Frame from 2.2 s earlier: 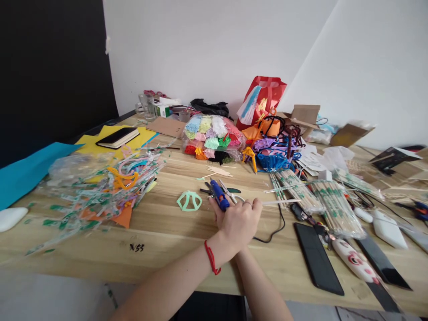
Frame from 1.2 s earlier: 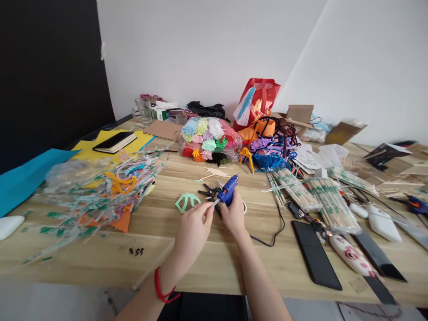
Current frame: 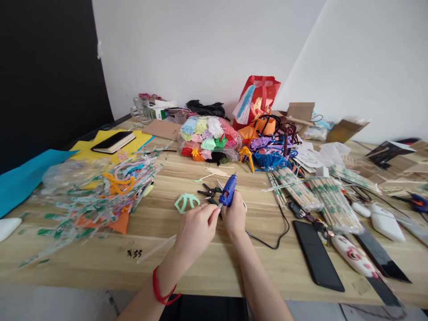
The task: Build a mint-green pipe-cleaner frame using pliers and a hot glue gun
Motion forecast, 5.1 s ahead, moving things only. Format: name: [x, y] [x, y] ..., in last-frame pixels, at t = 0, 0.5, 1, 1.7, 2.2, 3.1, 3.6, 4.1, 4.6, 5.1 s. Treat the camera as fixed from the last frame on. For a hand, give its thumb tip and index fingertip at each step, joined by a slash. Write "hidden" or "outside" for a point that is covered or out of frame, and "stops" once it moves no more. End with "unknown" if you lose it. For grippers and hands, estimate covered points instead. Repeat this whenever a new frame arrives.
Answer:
blue hot glue gun: [229, 191] [227, 191] [231, 190] [229, 192] [221, 196] [222, 197] [222, 196] [221, 198] [215, 203] [249, 188]
long translucent glue stick: [175, 237] [179, 244] [253, 251] [277, 229] [274, 229] [270, 227] [268, 228] [273, 242] [265, 250] [280, 240]
mint-green pipe-cleaner frame: [187, 202] [187, 202] [187, 202] [196, 191] [200, 195] [202, 195] [202, 196] [200, 195] [198, 191] [197, 190]
left hand: [217, 211]/[220, 215] [220, 210]/[222, 215] [183, 200]/[192, 189] [192, 190]/[195, 183] [199, 192]/[200, 187] [200, 192]/[201, 185] [200, 191]/[200, 186] [200, 191]/[200, 186] [194, 187]/[194, 183] [193, 187]/[191, 182]
right hand: [228, 203]/[227, 198] [227, 203]/[225, 196] [223, 193]/[222, 197] [224, 191]/[221, 197] [215, 197]/[215, 204] [217, 198]/[218, 210] [216, 198]/[220, 213] [212, 200]/[214, 206] [208, 206]/[214, 211] [241, 189]/[244, 190]

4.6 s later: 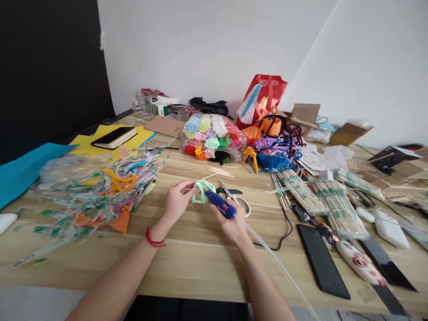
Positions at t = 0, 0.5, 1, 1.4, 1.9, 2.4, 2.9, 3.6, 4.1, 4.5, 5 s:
blue hot glue gun: [221, 204] [255, 190] [248, 190] stops
long translucent glue stick: [273, 255] [286, 245] stops
mint-green pipe-cleaner frame: [203, 191] [201, 190] [206, 196] [207, 199] [207, 202] [208, 203] [209, 204] [209, 205] [211, 203] [214, 197] [214, 201]
left hand: [198, 187]/[198, 182] [197, 186]/[195, 181] [200, 190]/[201, 185] [200, 192]/[204, 188] [201, 194]/[206, 191] [203, 195]/[208, 192] [203, 195]/[209, 193] [204, 198]/[211, 195] [205, 200]/[212, 194] [205, 200]/[210, 198] [209, 206]/[212, 198]
right hand: [212, 207]/[218, 212] [246, 191]/[249, 191] [247, 193]/[245, 207] [227, 196]/[224, 200] [211, 204]/[207, 208] [210, 205]/[207, 210] [212, 202]/[208, 210] [211, 204]/[208, 213] [214, 200]/[211, 206] [215, 203]/[217, 201] [220, 204]/[214, 199]

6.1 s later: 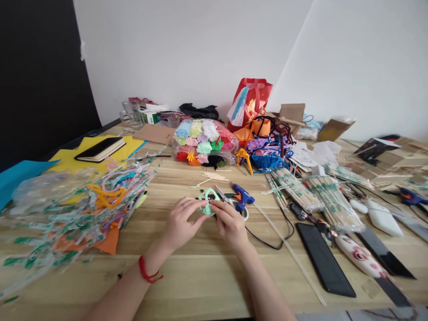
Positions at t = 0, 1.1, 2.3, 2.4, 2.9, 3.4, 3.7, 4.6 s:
left hand: [207, 214]/[209, 204] [204, 213]/[209, 212] [205, 215]/[210, 213] stops
right hand: [219, 214]/[206, 205] [218, 215]/[206, 204] [219, 204]/[217, 208] [215, 205]/[213, 208] [213, 209]/[214, 213] stops

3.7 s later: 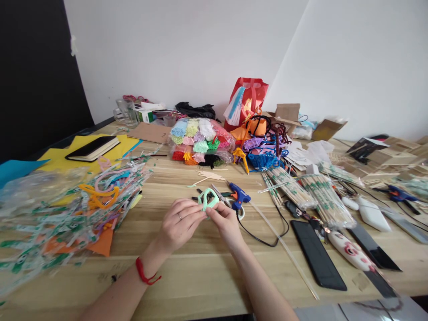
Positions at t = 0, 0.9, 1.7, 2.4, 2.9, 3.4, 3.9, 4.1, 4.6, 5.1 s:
left hand: [203, 216]/[208, 215] [203, 216]/[208, 215] [203, 216]/[208, 216] [201, 213]/[206, 212] [199, 208]/[201, 208] [200, 208]/[201, 208] [200, 208]/[201, 209] [202, 210]/[204, 210] stops
right hand: [207, 209]/[208, 214] [208, 209]/[208, 214] [207, 210]/[206, 213] [209, 207]/[209, 211] [215, 203]/[212, 203] [215, 203]/[212, 204] [215, 203]/[212, 205] [219, 201]/[215, 205] [219, 200]/[214, 204] [222, 200]/[217, 204]

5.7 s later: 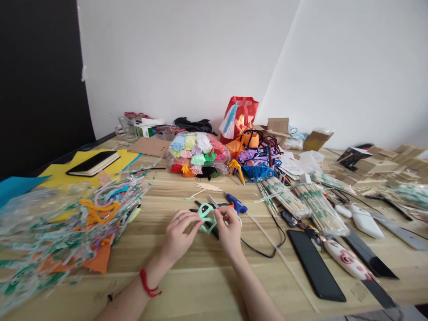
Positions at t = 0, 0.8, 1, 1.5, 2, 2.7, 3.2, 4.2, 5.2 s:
mint-green pipe-cleaner frame: [207, 218] [207, 214] [205, 214] [205, 213] [205, 213] [205, 214] [188, 214] [189, 209] [189, 209]
left hand: [201, 223]/[203, 222] [201, 223]/[203, 222] [201, 223]/[204, 222] [199, 223]/[202, 221] [199, 222]/[202, 221] [199, 221]/[202, 220] [185, 210]/[189, 211] [197, 221]/[200, 222] [197, 221]/[200, 221]
right hand: [216, 211]/[215, 214] [220, 211]/[218, 210] [209, 216]/[217, 211] [216, 212]/[218, 207] [213, 213]/[217, 216] [223, 209]/[220, 219] [221, 206]/[216, 213] [203, 218]/[200, 222] [206, 215]/[204, 219]

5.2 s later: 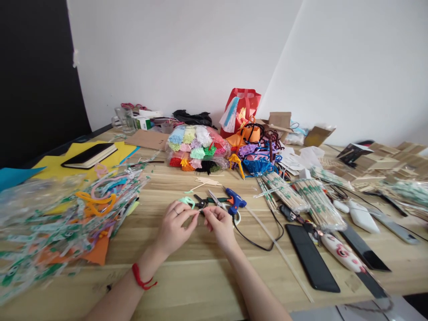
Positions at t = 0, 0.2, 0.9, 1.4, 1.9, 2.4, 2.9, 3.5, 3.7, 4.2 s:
mint-green pipe-cleaner frame: [188, 202] [188, 202] [185, 208] [185, 209] [197, 210] stops
left hand: [196, 215]/[199, 215] [195, 215]/[198, 214] [183, 211]/[188, 203] [181, 210]/[182, 203] [194, 211]/[195, 204] [191, 208]/[192, 201] [192, 209]/[193, 201] [196, 212]/[196, 204] [196, 211]/[195, 204] [196, 210]/[193, 201]
right hand: [205, 209]/[203, 213] [211, 205]/[209, 208] [213, 207]/[210, 211] [214, 212]/[209, 201] [202, 214]/[201, 211] [214, 207]/[214, 212] [202, 215]/[205, 209] [207, 214]/[203, 215] [211, 211]/[209, 213] [202, 213]/[203, 208]

